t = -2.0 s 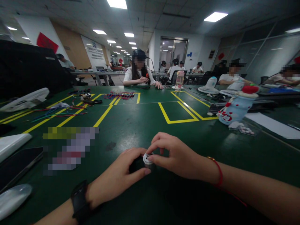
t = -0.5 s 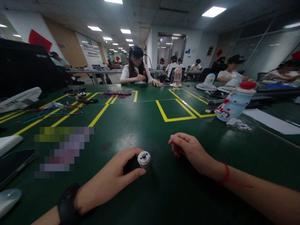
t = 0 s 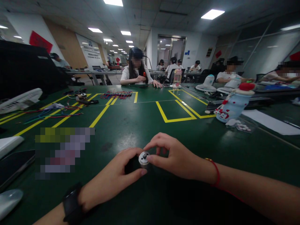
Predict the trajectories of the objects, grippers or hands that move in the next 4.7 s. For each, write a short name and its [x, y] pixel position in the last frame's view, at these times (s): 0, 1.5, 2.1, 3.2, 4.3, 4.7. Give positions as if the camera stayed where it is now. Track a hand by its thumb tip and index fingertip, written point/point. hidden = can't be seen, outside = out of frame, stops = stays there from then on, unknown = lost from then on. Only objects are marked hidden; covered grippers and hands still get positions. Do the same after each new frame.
small metal nut: [145, 156] [145, 156] [150, 150] [145, 155] [157, 157] [158, 164]
right hand: [149, 159]/[145, 153] [167, 162]/[163, 162] [154, 152]/[150, 150] [169, 146]/[169, 152] [160, 159]/[157, 159] [162, 167]/[158, 163]

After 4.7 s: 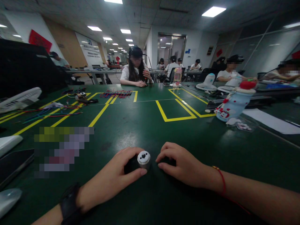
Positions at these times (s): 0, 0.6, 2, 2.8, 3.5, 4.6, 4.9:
small metal nut: [157, 164] [144, 155] [144, 155] [144, 155] [153, 150] [161, 164] [161, 164]
right hand: [161, 166]/[157, 163] [168, 142]/[167, 144] [165, 150]/[163, 153] [161, 157]/[160, 158] [156, 153]/[154, 152] [171, 139]/[169, 142] [166, 165]/[161, 161]

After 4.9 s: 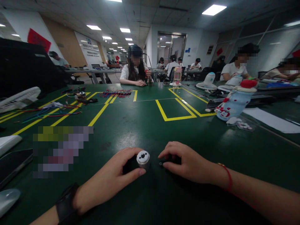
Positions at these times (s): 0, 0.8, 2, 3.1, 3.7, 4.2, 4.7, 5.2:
small metal nut: [160, 164] [160, 164] [160, 164] [159, 162] [160, 164] [160, 164] [158, 165] [151, 160]
right hand: [166, 165]/[161, 160] [143, 154]/[140, 152] [168, 146]/[167, 150] [163, 163]/[158, 161] [169, 142]/[167, 143] [170, 138]/[169, 140] [162, 168]/[158, 165] [144, 157]/[141, 156]

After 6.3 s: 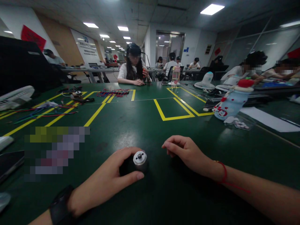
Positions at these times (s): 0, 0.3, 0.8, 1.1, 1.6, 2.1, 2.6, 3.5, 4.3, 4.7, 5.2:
small metal nut: [140, 156] [140, 156] [145, 145] [155, 164] [157, 163] [157, 163] [145, 153] [140, 155] [140, 155] [139, 153] [155, 165]
right hand: [165, 145]/[164, 150] [154, 151]/[149, 154] [148, 148]/[145, 147] [159, 167]/[155, 164] [169, 136]/[168, 139] [168, 138]/[167, 141] [149, 155]/[145, 154] [170, 137]/[168, 145] [159, 151]/[158, 156] [140, 152]/[138, 151] [157, 169]/[155, 167]

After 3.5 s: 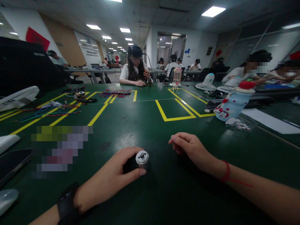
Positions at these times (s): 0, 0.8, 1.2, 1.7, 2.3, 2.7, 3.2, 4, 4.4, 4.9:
small metal nut: [142, 155] [142, 155] [142, 153] [156, 165] [159, 165] [159, 165] [150, 151] [142, 155] stops
right hand: [171, 138]/[169, 145] [161, 151]/[160, 156] [142, 152]/[141, 151] [159, 169]/[157, 167] [168, 141]/[168, 144] [166, 149]/[165, 150] [153, 154]/[151, 151] [166, 149]/[166, 150] stops

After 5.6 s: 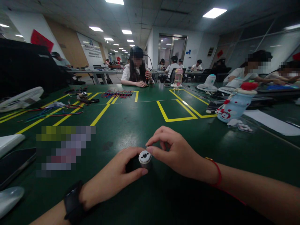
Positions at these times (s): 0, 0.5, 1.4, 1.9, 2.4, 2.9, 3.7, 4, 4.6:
small metal nut: [147, 148] [160, 164] [161, 163] [153, 153] [149, 154] [145, 155] [145, 155] [145, 155] [154, 150]
right hand: [149, 150]/[148, 148] [164, 168]/[160, 164] [168, 152]/[167, 153] [159, 157]/[154, 153] [149, 156]/[145, 154] [164, 151]/[161, 148] [165, 155]/[164, 156] [159, 155]/[156, 154] [157, 154]/[155, 152]

